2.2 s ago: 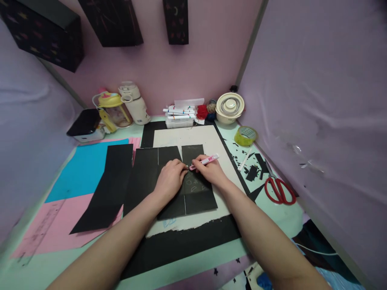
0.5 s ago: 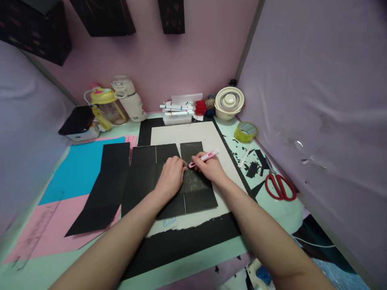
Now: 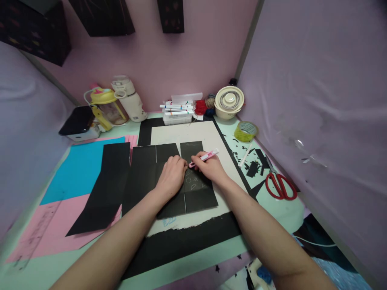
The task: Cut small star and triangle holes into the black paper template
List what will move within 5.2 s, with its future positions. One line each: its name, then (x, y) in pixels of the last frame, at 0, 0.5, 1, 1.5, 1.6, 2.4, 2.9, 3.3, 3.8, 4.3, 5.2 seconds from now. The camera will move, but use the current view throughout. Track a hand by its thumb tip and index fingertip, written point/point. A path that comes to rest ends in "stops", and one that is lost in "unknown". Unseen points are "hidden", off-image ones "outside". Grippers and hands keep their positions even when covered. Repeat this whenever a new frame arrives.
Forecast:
pink pen-style craft knife: (204, 158) (207, 155) (210, 156) (207, 165) (206, 166) (207, 161) (208, 158) (212, 161) (212, 154) (202, 163) (202, 170)
black paper box template: (147, 180) (147, 180) (147, 180) (147, 180) (147, 180) (147, 180) (147, 180) (155, 184) (146, 184) (141, 186) (141, 186)
left hand: (186, 166)/(187, 168) (185, 166)/(186, 168) (185, 167)/(187, 169) (184, 166)/(187, 169) (183, 166)/(187, 169) (225, 154)/(227, 159) (191, 191)/(191, 175) (193, 208)/(197, 184) (185, 193)/(183, 175) stops
right hand: (193, 157)/(193, 165) (198, 156)/(196, 156) (205, 168)/(198, 147) (210, 171)/(202, 164) (212, 171)/(202, 163) unknown

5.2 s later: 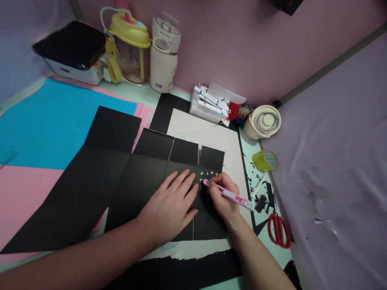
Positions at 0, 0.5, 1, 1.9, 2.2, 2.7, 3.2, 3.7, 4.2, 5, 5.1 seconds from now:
pink pen-style craft knife: (227, 194) (227, 198) (228, 196) (229, 194) (228, 195) (231, 193) (233, 187) (230, 180) stops
right hand: (212, 182)/(212, 188) (209, 185)/(210, 190) (212, 183)/(212, 190) (211, 181)/(213, 189) (210, 182)/(212, 189) (213, 181)/(215, 187) (216, 177)/(216, 182) (215, 182)/(213, 176) stops

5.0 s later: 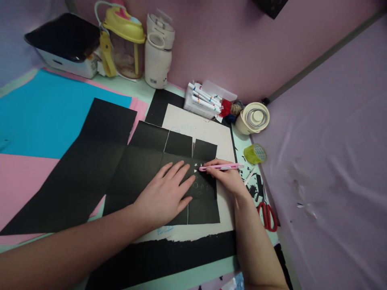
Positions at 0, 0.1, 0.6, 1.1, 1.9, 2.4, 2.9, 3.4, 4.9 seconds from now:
pink pen-style craft knife: (221, 167) (221, 167) (221, 172) (219, 185) (222, 181) (220, 181) (222, 177) (221, 174) (210, 174)
right hand: (207, 168)/(204, 166) (207, 167)/(204, 166) (206, 169)/(205, 170) (202, 173)/(204, 178) (204, 170)/(208, 179) (203, 170)/(205, 178) (205, 170)/(206, 169) (206, 172)/(203, 173) (201, 170)/(201, 165)

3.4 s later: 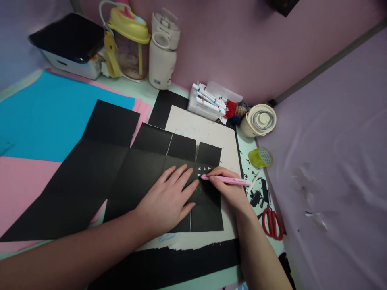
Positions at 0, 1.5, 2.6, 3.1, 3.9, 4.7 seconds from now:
pink pen-style craft knife: (226, 180) (214, 179) (260, 173) (227, 177) (230, 179) (233, 176)
black paper box template: (142, 177) (142, 177) (142, 177) (144, 177) (150, 174) (148, 172)
left hand: (195, 201)/(198, 182) (195, 201)/(197, 182) (194, 201)/(197, 182) (192, 200)/(198, 180) (202, 198)/(204, 175) (200, 192)/(198, 171)
right hand: (210, 177)/(207, 178) (205, 174)/(204, 170) (253, 161)/(255, 161) (217, 169)/(211, 165) (222, 171)/(215, 162) (217, 172)/(214, 173)

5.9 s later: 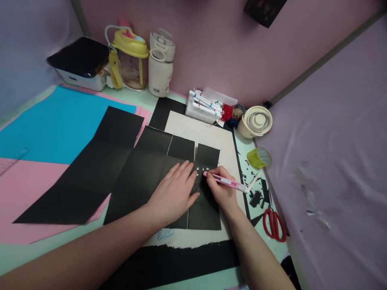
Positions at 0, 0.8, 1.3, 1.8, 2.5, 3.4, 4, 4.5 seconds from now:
pink pen-style craft knife: (225, 181) (222, 188) (223, 189) (223, 189) (224, 186) (223, 189) (224, 188) (224, 185)

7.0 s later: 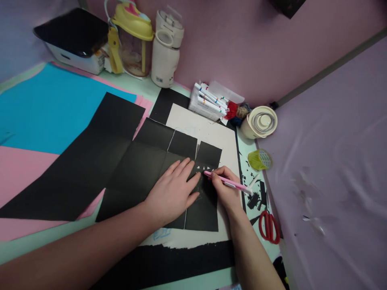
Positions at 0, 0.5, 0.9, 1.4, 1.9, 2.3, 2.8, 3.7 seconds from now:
pink pen-style craft knife: (228, 181) (226, 187) (224, 189) (226, 188) (227, 190) (228, 185) (227, 185) (228, 189)

